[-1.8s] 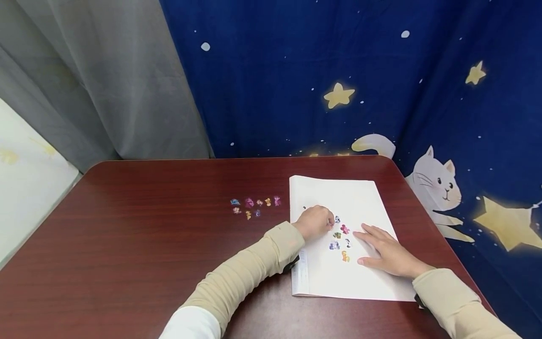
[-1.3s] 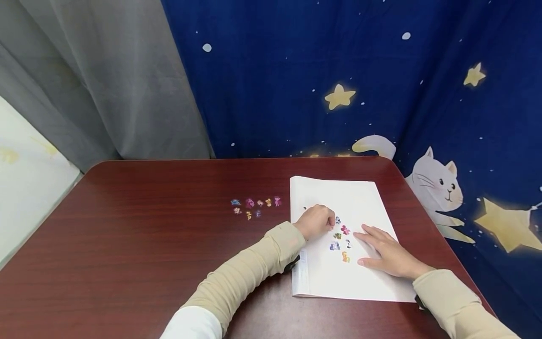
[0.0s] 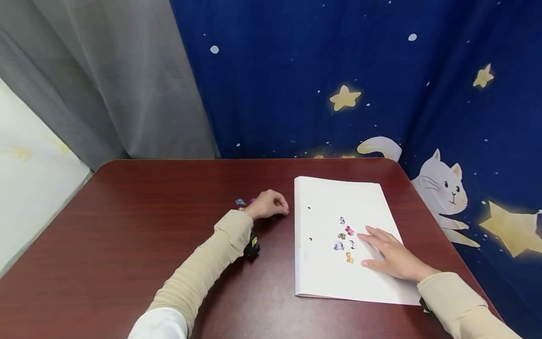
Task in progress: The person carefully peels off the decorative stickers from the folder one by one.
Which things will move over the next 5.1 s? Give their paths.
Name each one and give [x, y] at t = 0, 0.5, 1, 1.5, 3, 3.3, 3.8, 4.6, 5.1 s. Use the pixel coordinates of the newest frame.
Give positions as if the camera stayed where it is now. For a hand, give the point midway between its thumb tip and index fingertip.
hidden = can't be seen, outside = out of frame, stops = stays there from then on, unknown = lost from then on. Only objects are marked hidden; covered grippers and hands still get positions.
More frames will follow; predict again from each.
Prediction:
pale pink sticker: [285, 215] [274, 213] [275, 215] hidden [275, 215] stops
left hand: [283, 212] [269, 213] [270, 215] [283, 214] [337, 246] stops

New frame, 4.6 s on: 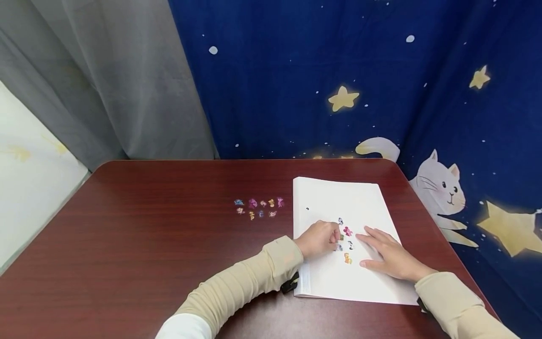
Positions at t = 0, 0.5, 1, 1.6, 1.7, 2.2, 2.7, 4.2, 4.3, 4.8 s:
blue and lilac sticker: [340, 248] [338, 246] [302, 218] [281, 213] stops
left hand: [332, 244] [331, 245] [296, 218] [275, 212] [276, 212] [278, 213] [278, 211] [325, 231] [333, 239] [344, 255]

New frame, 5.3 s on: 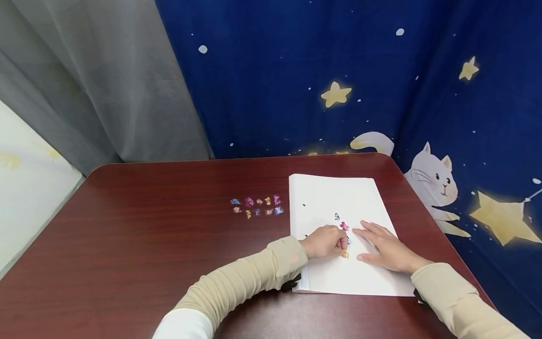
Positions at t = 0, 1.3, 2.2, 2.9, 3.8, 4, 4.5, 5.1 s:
orange sticker: [345, 254] [282, 220] [239, 221] stops
left hand: [338, 252] [277, 215] [233, 217] [231, 218] [322, 228] [328, 229] stops

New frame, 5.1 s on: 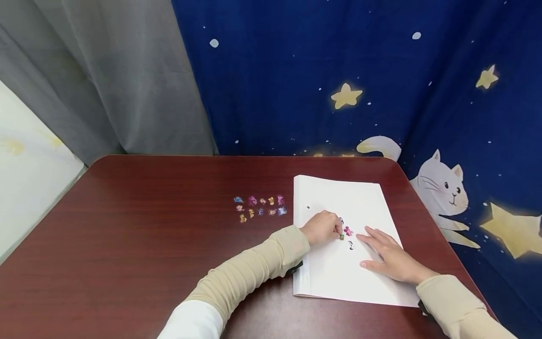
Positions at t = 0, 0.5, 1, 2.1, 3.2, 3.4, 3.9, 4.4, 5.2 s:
green sticker: [341, 237] [342, 237] [341, 237] [336, 237] [265, 221] [259, 223] stops
left hand: [335, 235] [337, 235] [338, 237] [333, 239] [260, 218] [253, 220] [253, 221] [254, 220] [259, 220]

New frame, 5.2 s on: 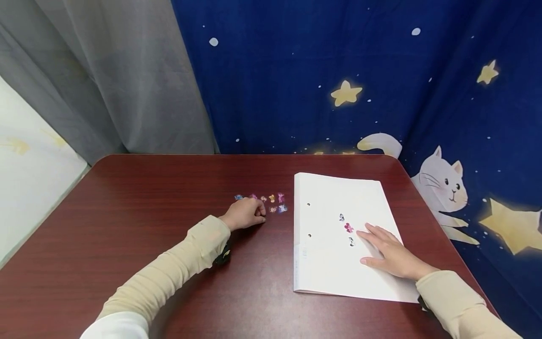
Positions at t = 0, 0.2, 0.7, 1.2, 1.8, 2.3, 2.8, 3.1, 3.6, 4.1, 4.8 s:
small black and white sticker: [351, 242] [351, 242] [351, 242] [351, 242] [351, 243] [351, 243] [352, 244] [352, 243] [354, 241] [321, 229] [273, 218]
left hand: [260, 219] [282, 216] [338, 233] [345, 236] [347, 240] [350, 236] [350, 238] [353, 240] [350, 240] [315, 226] [269, 215]

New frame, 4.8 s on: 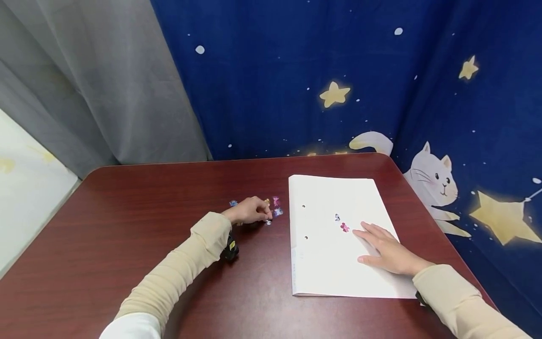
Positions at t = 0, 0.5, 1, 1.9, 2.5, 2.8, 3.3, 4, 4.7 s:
left hand: [264, 219] [261, 220] [258, 222] [256, 222] [257, 223] [253, 222] [295, 218] [332, 217] [331, 219]

